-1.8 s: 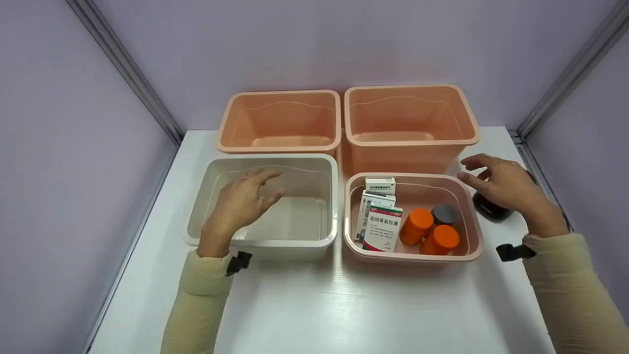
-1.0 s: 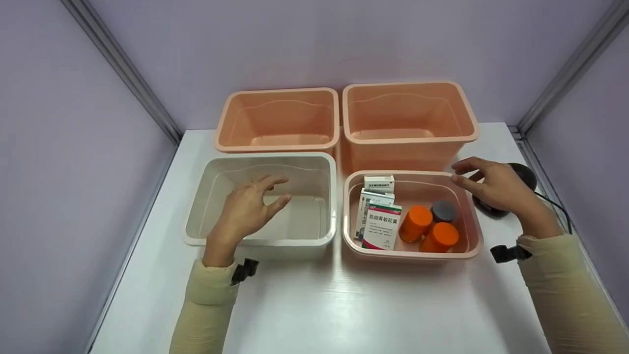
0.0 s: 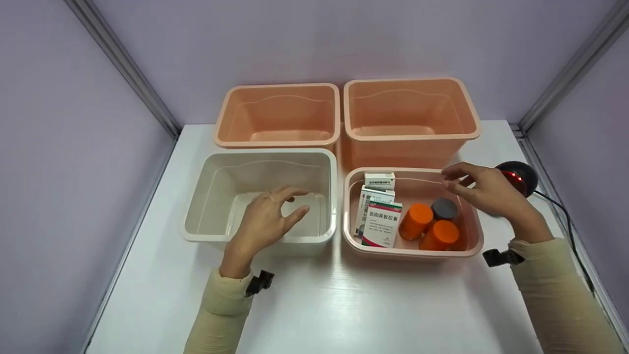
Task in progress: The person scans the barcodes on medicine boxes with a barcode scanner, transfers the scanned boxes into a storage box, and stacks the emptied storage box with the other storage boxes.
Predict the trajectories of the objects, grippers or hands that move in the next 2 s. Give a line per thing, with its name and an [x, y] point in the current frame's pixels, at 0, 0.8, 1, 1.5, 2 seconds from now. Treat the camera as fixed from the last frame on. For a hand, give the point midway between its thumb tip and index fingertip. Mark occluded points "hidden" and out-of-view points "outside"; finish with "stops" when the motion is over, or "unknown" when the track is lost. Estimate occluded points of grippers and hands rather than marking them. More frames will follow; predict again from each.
left hand: [310, 200] [324, 204] [327, 206] [339, 212] [349, 219]
right hand: [441, 179] [435, 188] [431, 189] [426, 194] [422, 195]

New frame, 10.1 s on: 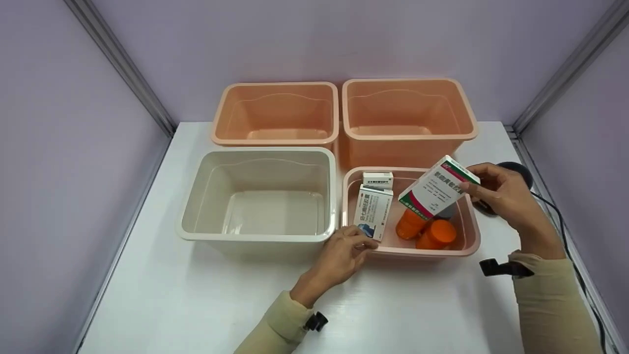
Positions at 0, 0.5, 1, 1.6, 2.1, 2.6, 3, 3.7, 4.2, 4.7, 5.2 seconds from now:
white medicine box with red and green stripes: [438, 188] [455, 184] [474, 178] [494, 177] [509, 177] [517, 182] [517, 188] [513, 199] [516, 201] stops
right hand: [459, 180] [476, 177] [496, 173] [517, 173] [532, 173] [543, 178] [539, 184] [533, 195] [536, 198] [537, 201] [533, 202]

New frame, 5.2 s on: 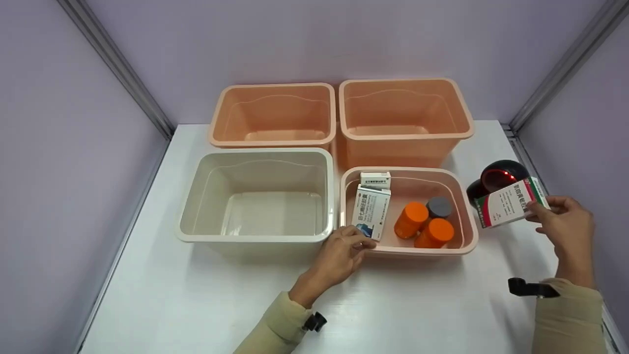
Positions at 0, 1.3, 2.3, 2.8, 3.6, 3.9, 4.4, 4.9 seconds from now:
white medicine box with red and green stripes: [511, 203] [510, 207] [507, 198] [511, 197] [517, 195] [519, 193] [520, 193] [514, 184]
right hand: [530, 200] [528, 204] [526, 197] [531, 196] [539, 195] [541, 194] [543, 193] [537, 183]

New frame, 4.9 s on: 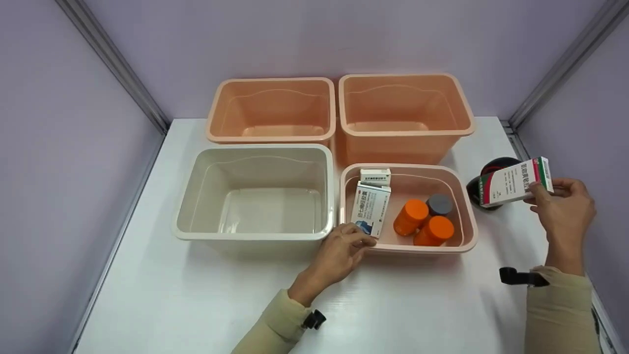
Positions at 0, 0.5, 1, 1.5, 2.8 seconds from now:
white medicine box with red and green stripes: [515, 182] [508, 170] [504, 159] [496, 142] [481, 113]
right hand: [538, 181] [532, 168] [527, 157] [519, 141] [504, 109]

